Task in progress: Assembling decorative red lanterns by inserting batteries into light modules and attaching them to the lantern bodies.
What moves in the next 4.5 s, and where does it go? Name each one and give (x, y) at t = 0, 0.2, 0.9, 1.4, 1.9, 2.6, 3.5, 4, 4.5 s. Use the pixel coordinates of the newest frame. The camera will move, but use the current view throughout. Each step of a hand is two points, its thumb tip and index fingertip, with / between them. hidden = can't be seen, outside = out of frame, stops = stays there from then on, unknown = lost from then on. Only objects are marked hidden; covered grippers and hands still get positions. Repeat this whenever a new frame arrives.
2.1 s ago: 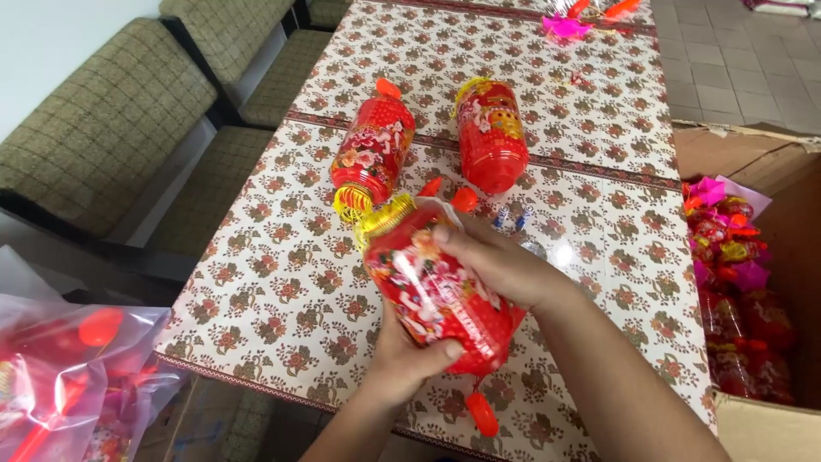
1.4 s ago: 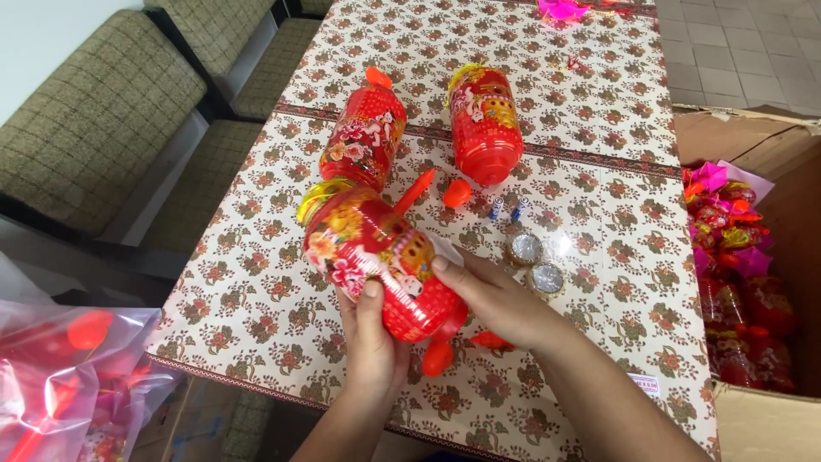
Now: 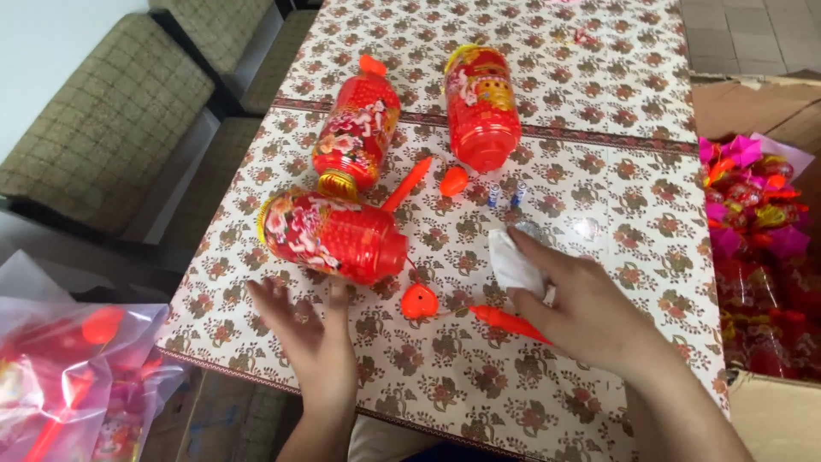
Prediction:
red lantern with yellow tassel: (331, 236) (331, 236) (338, 222) (336, 218) (343, 217) (347, 220) stops
white tissue: (513, 263) (525, 260) (488, 268) (475, 282) (514, 261) (510, 248) (520, 240) (502, 259) (495, 266)
orange-red plastic heart: (418, 302) (418, 302) (459, 278) (452, 264) (464, 251) (453, 254) (458, 261) (469, 270) (464, 268)
left hand: (339, 284)/(244, 280) (373, 331)/(420, 308) (435, 300)/(447, 260) (429, 280)/(484, 226) (458, 270)/(466, 255) (445, 268)/(456, 252) (447, 268)/(454, 265) (466, 303)/(458, 265) (456, 293)/(457, 251)
right hand: (514, 300)/(504, 225) (522, 292)/(515, 222) (484, 299)/(468, 234) (478, 297)/(458, 265) (502, 284)/(492, 292) (499, 262)/(468, 202) (512, 230)/(499, 231) (466, 271)/(458, 271) (464, 287)/(453, 251)

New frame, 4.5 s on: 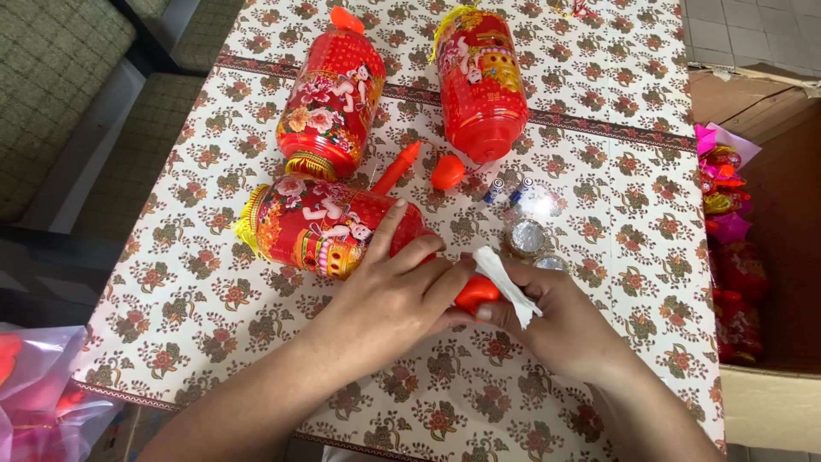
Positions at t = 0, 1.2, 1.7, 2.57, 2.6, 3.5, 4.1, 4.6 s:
red lantern with yellow tassel: (333, 228) (334, 233) (318, 232) (365, 260) (364, 261) (359, 252) (320, 272) (226, 301)
white tissue: (508, 285) (632, 210) (614, 233) (636, 238) stops
orange-red lantern handle stick: (542, 334) (542, 334) (542, 334) (529, 333) (521, 330) (431, 293) (425, 279) (341, 334)
orange-red plastic heart: (477, 294) (469, 289) (461, 295) (459, 252) (456, 245) (428, 218) (428, 218) (295, 243)
left hand: (460, 317)/(466, 270) (455, 307)/(467, 275) (449, 325)/(462, 248) (381, 309)/(334, 221) (384, 309)/(329, 220) (397, 340)/(395, 305) (249, 379)/(382, 304) (240, 379)/(196, 265)
right hand: (472, 310)/(455, 264) (621, 211)/(634, 225) (632, 221)/(690, 168) (501, 346)/(505, 343) (495, 339)/(491, 335) (444, 342)/(430, 291) (433, 298)/(439, 250) (339, 311)/(346, 307)

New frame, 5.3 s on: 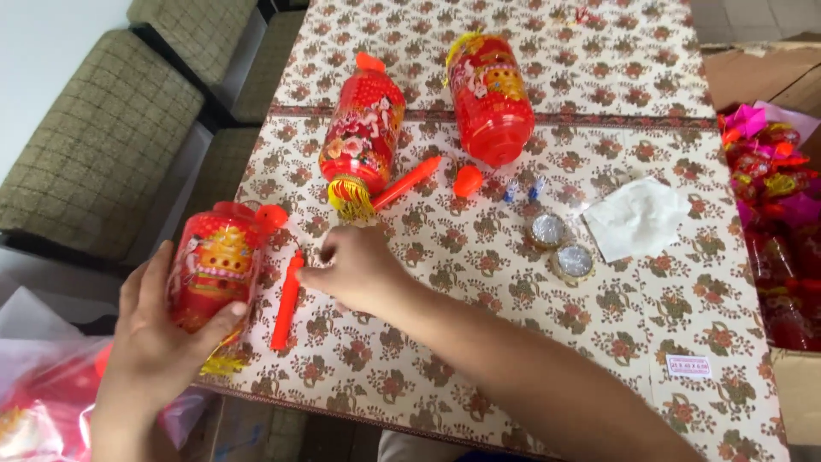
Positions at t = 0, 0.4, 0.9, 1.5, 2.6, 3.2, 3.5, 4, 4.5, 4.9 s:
red lantern with yellow tassel: (490, 99) (483, 93) (493, 65) (499, 169) (356, 244) (371, 262) stops
orange-red lantern handle stick: (407, 182) (407, 182) (407, 182) hidden (596, 319) (569, 281) (569, 281) (577, 270) (570, 270) (565, 264)
orange-red plastic heart: (467, 181) (467, 181) (467, 181) hidden (488, 290) (488, 295) (492, 290) hidden hidden hidden
small orange-red handle cap: hidden hidden hidden hidden (568, 296) (558, 291) (561, 289) (561, 263) (541, 258) (535, 253)
left hand: (239, 312)/(164, 247) (219, 296)/(151, 242) (250, 288)/(179, 219) (549, 228)/(418, 148) (353, 239)/(322, 234) (362, 270)/(336, 261) (408, 328)/(314, 308) (560, 273)/(566, 253) (518, 268)/(551, 250) (518, 262)/(541, 241)
right hand: (305, 277)/(317, 275) (436, 132)/(524, 46) (490, 88)/(538, 60) (539, 283)/(548, 155) (640, 331)/(573, 299) (632, 292)/(594, 290) (630, 287)/(596, 290) (602, 252)/(625, 298) (582, 270)/(565, 258) (578, 273)/(568, 247)

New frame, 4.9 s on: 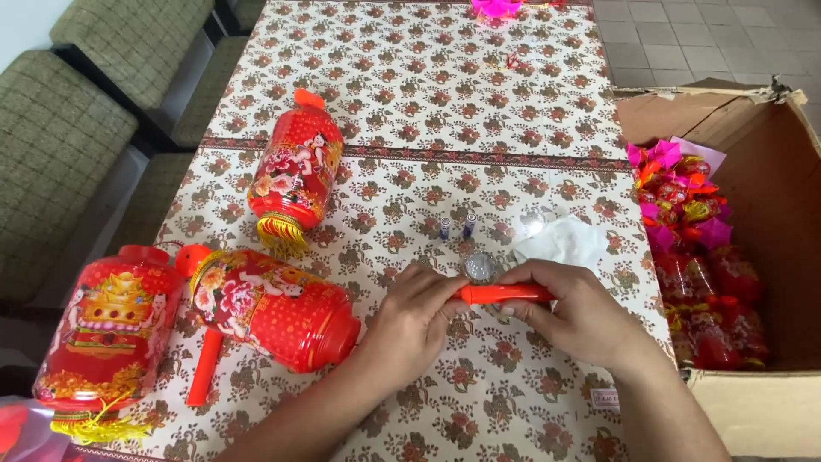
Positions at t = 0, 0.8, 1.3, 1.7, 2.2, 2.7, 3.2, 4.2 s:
orange-red lantern handle stick: (505, 294) (503, 293) (498, 287) (497, 289) (502, 283) (525, 255) (551, 225) (491, 275)
blue and white battery: (445, 230) (445, 230) (445, 230) (445, 230) (445, 230) (445, 230) (448, 237) (459, 259)
left hand: (448, 303)/(468, 282) (463, 300)/(467, 281) (460, 298)/(461, 279) (459, 295)/(461, 278) (464, 292)/(464, 278) (461, 297)/(457, 286) (467, 239)/(489, 205) (461, 281)/(461, 210)
right hand: (504, 314)/(494, 287) (507, 292)/(499, 285) (500, 291)/(492, 277) (499, 296)/(495, 280) (498, 302)/(496, 261) (533, 272)/(527, 253) (553, 233)/(559, 215) (489, 292)/(477, 271)

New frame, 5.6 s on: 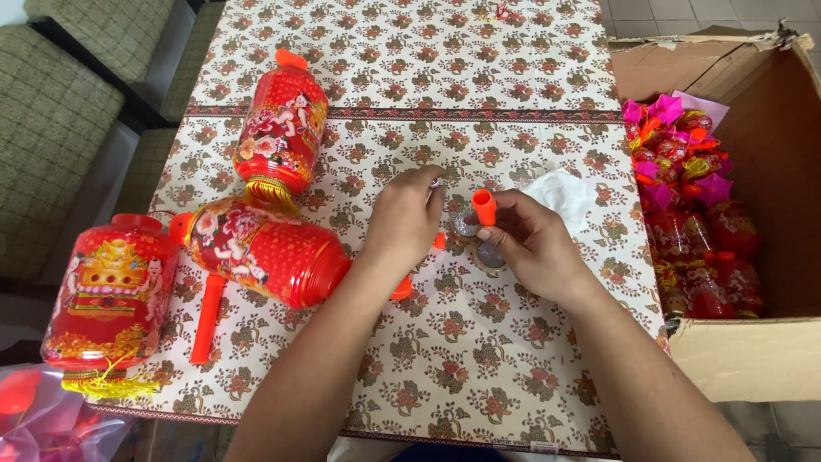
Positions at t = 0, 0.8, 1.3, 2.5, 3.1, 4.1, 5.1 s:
orange-red lantern handle stick: (486, 210) (473, 226) (506, 209) (493, 234) (486, 238) stops
blue and white battery: (436, 184) (443, 202) (489, 193) hidden hidden hidden hidden
left hand: (441, 194)/(446, 177) (445, 199)/(448, 183) (439, 283)/(448, 243) (444, 247)/(445, 225) (449, 253)/(451, 233) (449, 249)/(452, 233) (452, 249)/(449, 241)
right hand: (473, 234)/(472, 208) (472, 246)/(464, 226) (508, 237)/(497, 211) (490, 247)/(483, 234) (487, 249)/(478, 233) (485, 261)/(481, 233) (485, 250)/(483, 241)

